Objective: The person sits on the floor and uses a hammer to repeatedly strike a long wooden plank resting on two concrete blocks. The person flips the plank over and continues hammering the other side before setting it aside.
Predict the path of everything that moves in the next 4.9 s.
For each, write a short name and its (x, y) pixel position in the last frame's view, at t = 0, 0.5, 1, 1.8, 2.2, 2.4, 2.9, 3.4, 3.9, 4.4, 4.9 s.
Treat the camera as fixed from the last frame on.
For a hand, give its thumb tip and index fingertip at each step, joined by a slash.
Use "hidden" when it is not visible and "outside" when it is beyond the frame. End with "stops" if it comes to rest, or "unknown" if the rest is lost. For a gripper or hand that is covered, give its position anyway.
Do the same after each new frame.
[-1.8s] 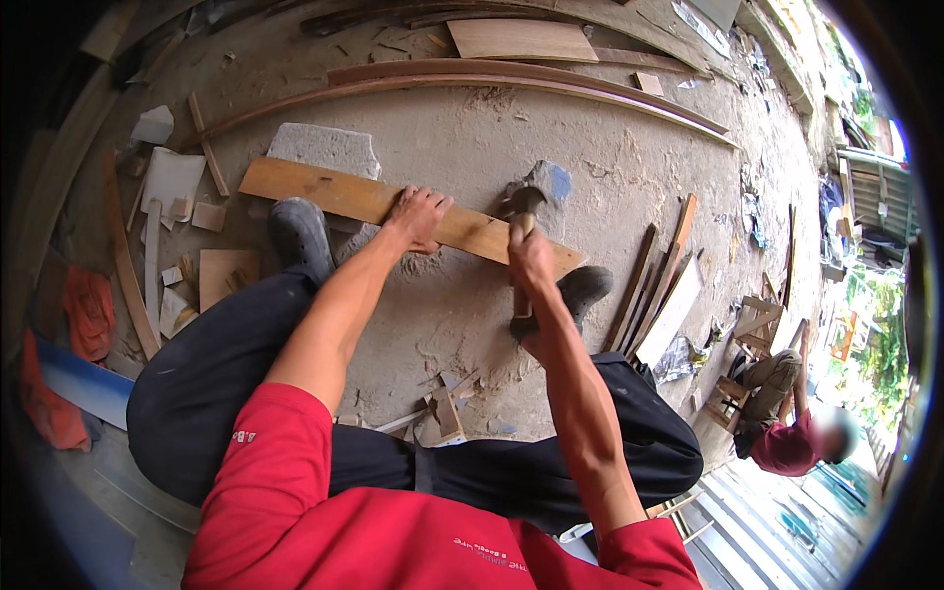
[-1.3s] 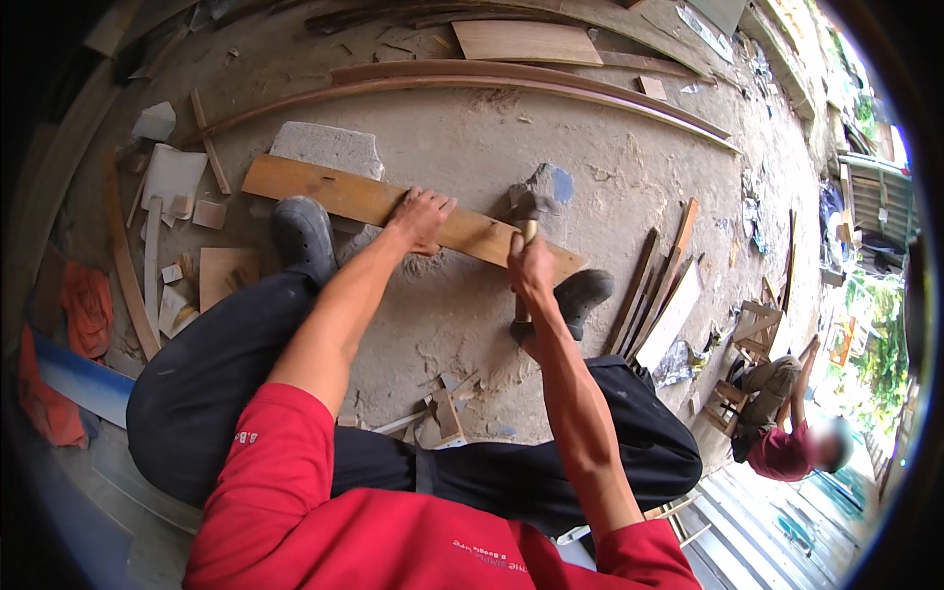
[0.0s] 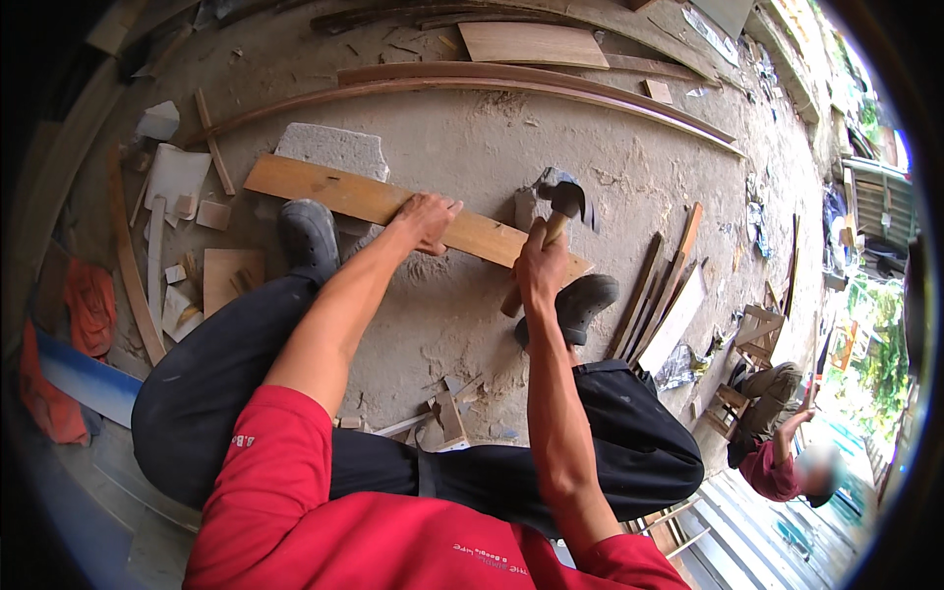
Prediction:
long wooden plank, tan on one side and reddish on the other: (419, 214) (421, 214) (431, 216) (411, 229) (405, 228) (405, 226) (415, 227) (399, 232) (396, 232) (389, 226) (384, 225)
claw hammer with wooden handle: (552, 230) (535, 232) (525, 235) (588, 302) (555, 276) (552, 283) (538, 294) (546, 296) (541, 294) (511, 280) (497, 279)
left hand: (435, 245)/(455, 204) (441, 245)/(459, 204) (448, 248)/(462, 199) (445, 239)/(445, 238) (459, 251)/(457, 234) (487, 252)/(474, 245) (481, 247)/(472, 248) (442, 272)/(431, 224) (431, 273)/(445, 222) (428, 270)/(437, 211) unknown
right hand: (537, 223)/(531, 233) (524, 231)/(530, 236) (517, 236)/(525, 249) (582, 321)/(582, 308) (558, 288)/(560, 277) (549, 296)/(554, 284) (539, 312)/(544, 296) (546, 311)/(548, 293) (538, 313)/(536, 290) (503, 317)/(503, 302) (494, 288)/(502, 293)

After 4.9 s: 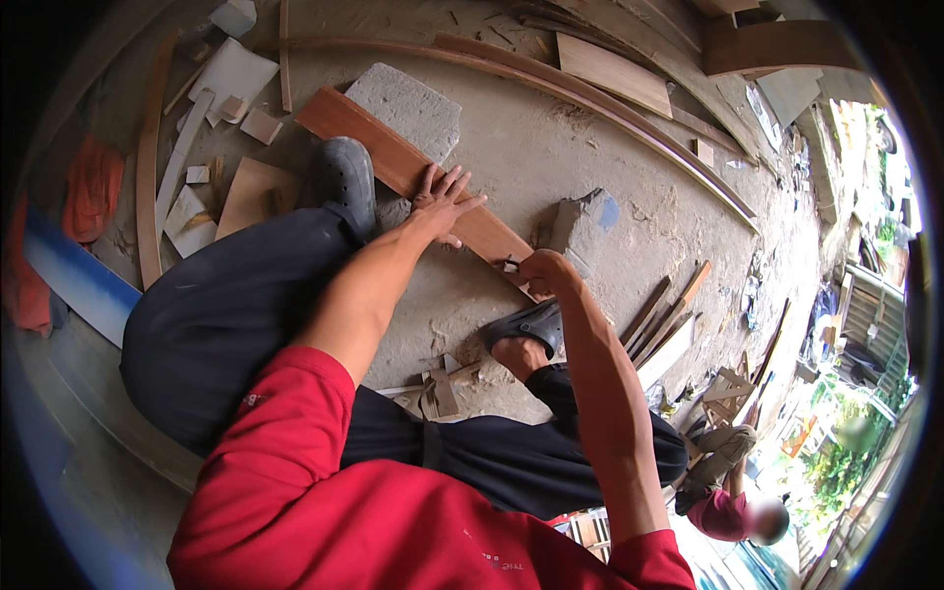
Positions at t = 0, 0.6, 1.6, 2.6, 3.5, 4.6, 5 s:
long wooden plank, tan on one side and reddish on the other: (438, 189) (432, 186) (449, 202) (430, 191) (472, 112) (456, 162) (449, 180)
claw hammer with wooden handle: (519, 273) (513, 271) (538, 306) (515, 293) (564, 311) (549, 323) (559, 338)
right hand: (515, 280)/(521, 287) (514, 293)/(511, 293) (534, 348)/(541, 294) (500, 306)/(501, 290) (547, 335)/(574, 296) (532, 345)/(554, 303) (549, 365)/(567, 328)

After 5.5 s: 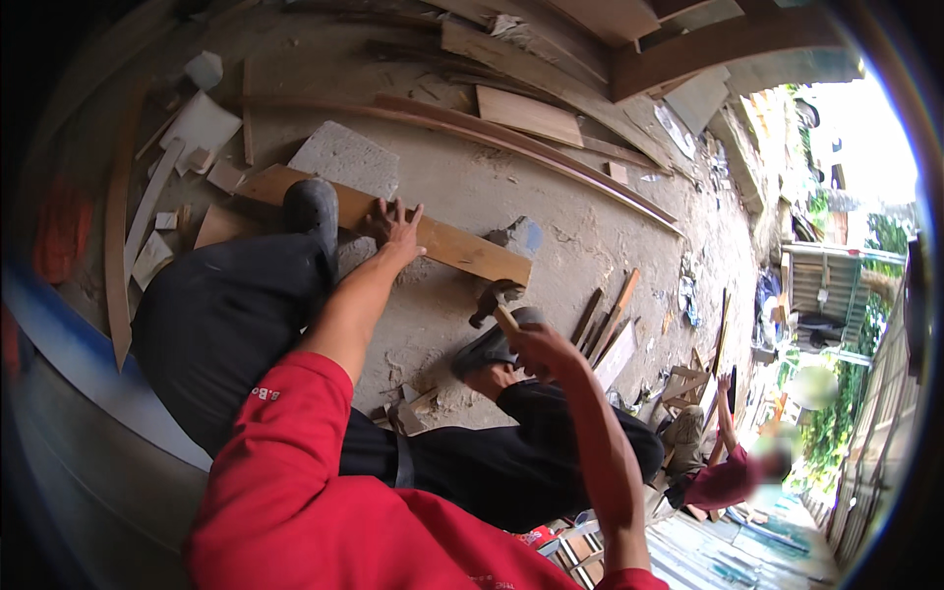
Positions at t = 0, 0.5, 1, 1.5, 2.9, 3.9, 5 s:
long wooden plank, tan on one side and reddish on the other: (386, 220) (394, 223) (394, 226) (392, 225) (399, 217) (407, 229) (405, 225)
claw hammer with wooden handle: (507, 320) (515, 278) (496, 263) (484, 269) (532, 312) (505, 279) (532, 284)
left hand: (424, 252)/(420, 207) (423, 255)/(421, 214) (424, 254)/(420, 214) (425, 254)/(421, 213) (417, 238)/(435, 228) stops
right hand: (512, 340)/(512, 345) (508, 295)/(510, 298) (488, 286)/(500, 268) (482, 293)/(491, 278) (521, 329)/(535, 313) (491, 285)/(501, 283) (518, 282)/(518, 288)

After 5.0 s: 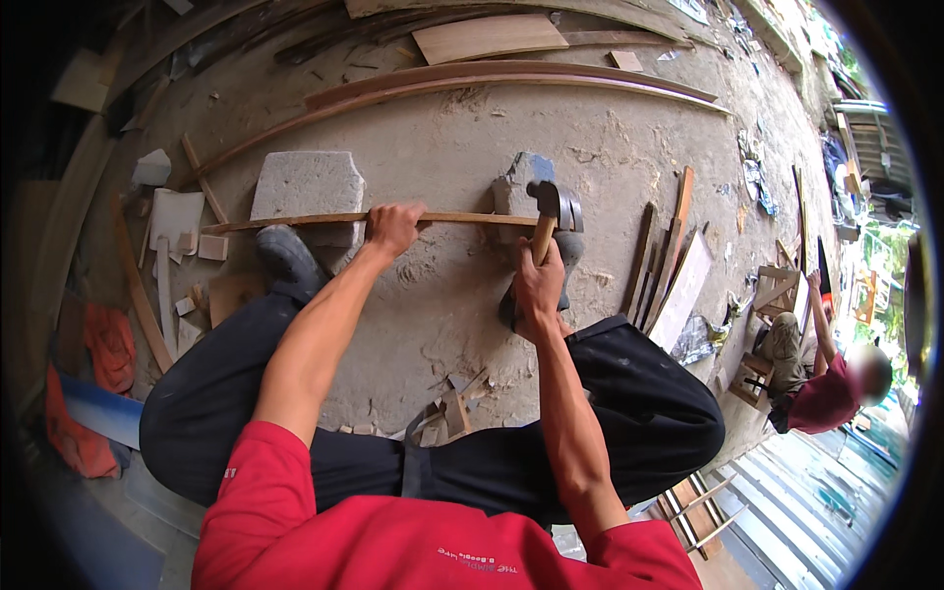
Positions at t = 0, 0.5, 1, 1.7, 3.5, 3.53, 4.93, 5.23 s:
claw hammer with wooden handle: (543, 236) (550, 249) (550, 255) (543, 262) (547, 271) (548, 269) (501, 276) (520, 284)
left hand: (426, 223)/(416, 213) (413, 245)/(424, 211) (430, 244)/(423, 207) (433, 241)/(428, 219) (407, 249)/(438, 199) (408, 247)/(438, 197) (411, 242)/(446, 194) (413, 241)/(447, 194)
right hand: (524, 241)/(529, 246) (533, 253)/(531, 260) (533, 263)/(536, 274) (523, 265)/(525, 271) (531, 285)/(535, 288) (532, 283)/(536, 286) (494, 294)/(502, 280) (498, 294)/(508, 282)

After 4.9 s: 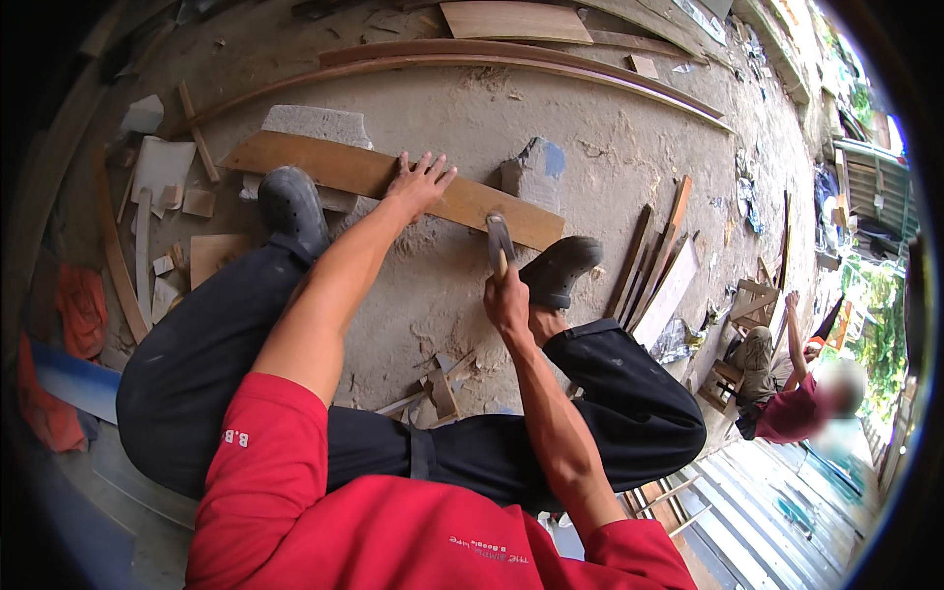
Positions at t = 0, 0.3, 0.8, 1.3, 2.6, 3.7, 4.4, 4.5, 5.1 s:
long wooden plank, tan on one side and reddish on the other: (398, 177) (393, 178) (393, 180) (388, 187) (395, 187) (388, 188) (360, 185) (366, 182) (349, 178)
claw hammer with wooden handle: (501, 258) (520, 268) (509, 272) (536, 235) (521, 246) (543, 255) (491, 260) (497, 252) (485, 219)
left hand: (411, 214)/(453, 169) (412, 213)/(453, 170) (419, 204)/(453, 162) (404, 218)/(443, 164) (426, 218)/(441, 159) (453, 219)/(450, 199) (452, 216)/(457, 184) (409, 210)/(409, 166) (394, 213)/(393, 164)
right hand: (493, 275)/(502, 262) (497, 276)/(508, 265) (494, 283)/(501, 277) (519, 250)/(527, 243) (506, 264)/(514, 261) (527, 264)/(530, 264) (520, 295)/(523, 295) (501, 271)/(507, 271) (501, 233)/(509, 231)

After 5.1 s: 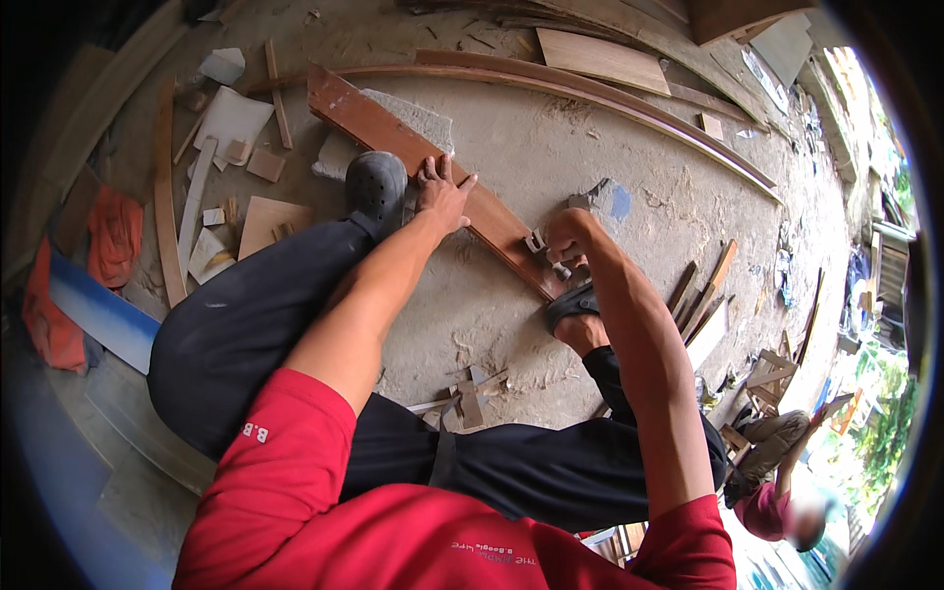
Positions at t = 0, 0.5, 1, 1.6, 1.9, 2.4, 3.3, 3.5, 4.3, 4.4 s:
long wooden plank, tan on one side and reddish on the other: (438, 177) (459, 179) (469, 184) (463, 193) (463, 193) (463, 193) (458, 183) (452, 181) (480, 186) (491, 183)
claw hammer with wooden handle: (553, 248) (561, 259) (588, 291) (597, 348) (554, 355) (555, 326) stops
left hand: (467, 222)/(476, 174) (467, 221)/(476, 174) (466, 218)/(470, 173) (572, 284)/(561, 302) (529, 298)/(509, 312) (513, 281)/(505, 300) (459, 169)/(441, 176) (463, 192)/(441, 199) (470, 172)/(462, 173) (481, 171)/(472, 171)
right hand: (565, 265)/(573, 265) (573, 276)/(577, 270) (594, 311)/(590, 284) (593, 381)/(599, 356) (574, 384)/(565, 360) (566, 349)/(563, 343) (564, 339)/(560, 333) (561, 343)/(558, 337) (552, 338)/(549, 336) (552, 338)/(550, 336)

